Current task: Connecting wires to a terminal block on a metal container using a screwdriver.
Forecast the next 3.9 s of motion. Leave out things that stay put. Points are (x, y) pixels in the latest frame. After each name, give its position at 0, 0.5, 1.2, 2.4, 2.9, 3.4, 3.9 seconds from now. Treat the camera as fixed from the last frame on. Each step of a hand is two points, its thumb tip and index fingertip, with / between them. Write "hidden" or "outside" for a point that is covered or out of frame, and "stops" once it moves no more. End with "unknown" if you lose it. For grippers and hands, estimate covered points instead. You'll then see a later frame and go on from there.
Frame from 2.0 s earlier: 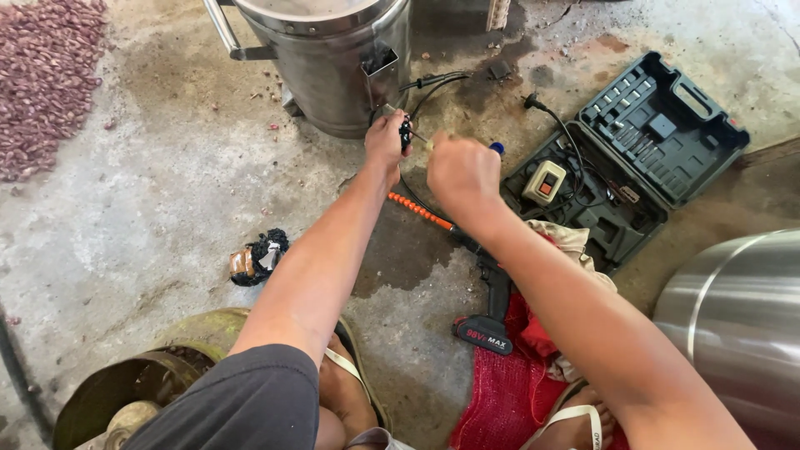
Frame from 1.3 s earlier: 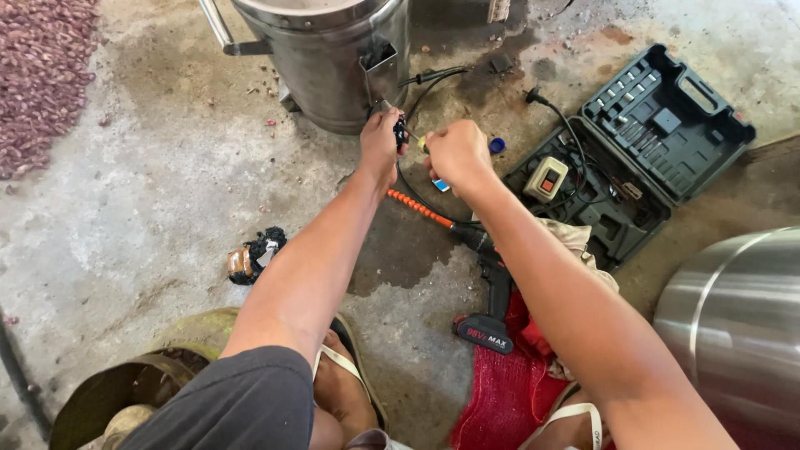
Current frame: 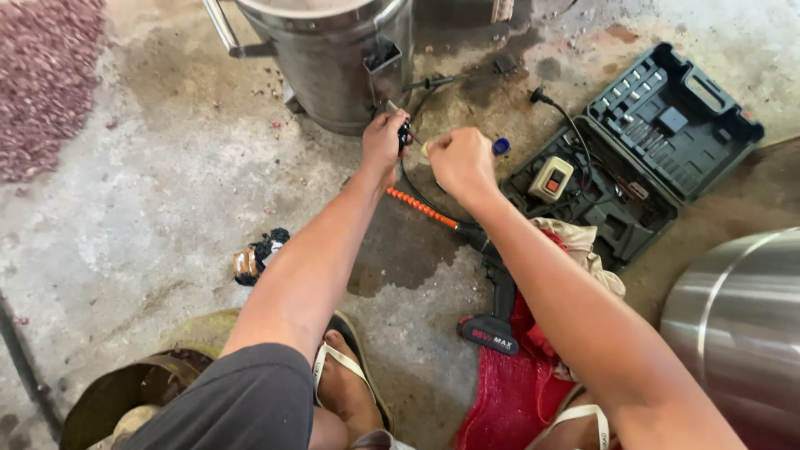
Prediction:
yellow-handled screwdriver: (428, 148) (473, 177) (501, 188) stops
black power cable: (434, 81) (434, 81) (434, 81) (456, 92) (454, 97) (449, 106) (452, 108)
left hand: (399, 111)/(405, 120) (391, 117)/(401, 123) (393, 141)/(388, 122) (391, 133)/(389, 123) (395, 136)/(391, 124) (401, 143)/(393, 125) (382, 143)/(384, 127)
right hand: (429, 146)/(435, 152) (470, 180)/(480, 166) (424, 133)/(432, 120) (443, 118)/(441, 103) (427, 116)/(429, 117) (422, 125)/(422, 138) (412, 136)/(407, 126)

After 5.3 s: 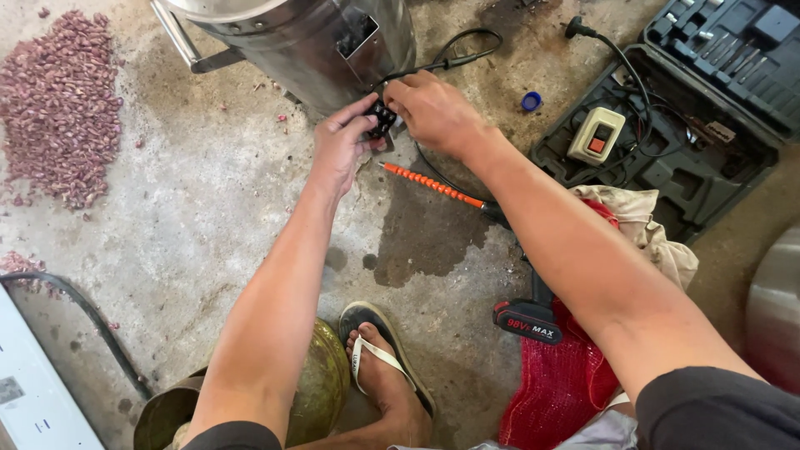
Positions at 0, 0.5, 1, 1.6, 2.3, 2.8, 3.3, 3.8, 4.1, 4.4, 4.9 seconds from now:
black power cable: (452, 63) (454, 65) (460, 77) (462, 78) (461, 76) (461, 73) (458, 65) stops
left hand: (372, 119)/(375, 97) (372, 120)/(377, 100) (377, 137)/(377, 112) (379, 136)/(379, 112) (375, 127)/(380, 104) (378, 125)/(384, 105) (376, 117)/(385, 104) (376, 113)/(386, 103) stops

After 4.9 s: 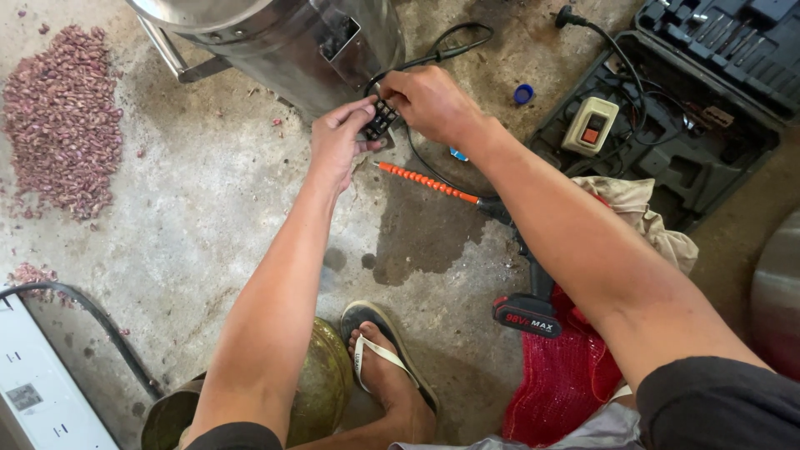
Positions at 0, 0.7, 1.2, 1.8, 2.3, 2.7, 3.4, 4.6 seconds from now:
black terminal block switch: (380, 120) (381, 119) (382, 122) (390, 127) (398, 125) stops
left hand: (369, 109)/(376, 101) (373, 110)/(379, 100) (372, 108)/(381, 102) (381, 110)/(391, 110) (388, 110)/(399, 104) stops
right hand: (393, 97)/(387, 93) (395, 94)/(389, 91) (393, 101)/(391, 97) (398, 107)/(392, 104) (410, 101)/(404, 92) (415, 109)/(403, 104) (427, 99)/(413, 86) (400, 105)/(403, 107)

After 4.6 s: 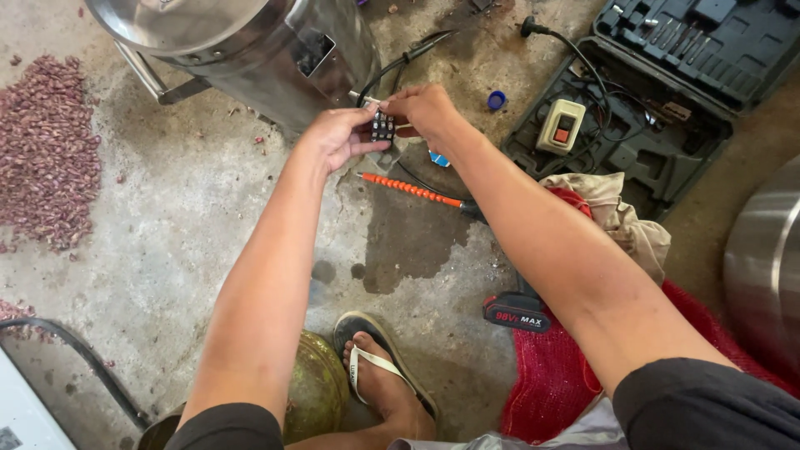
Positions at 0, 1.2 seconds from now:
right hand: (382, 105)/(385, 107) (401, 89)/(390, 96)

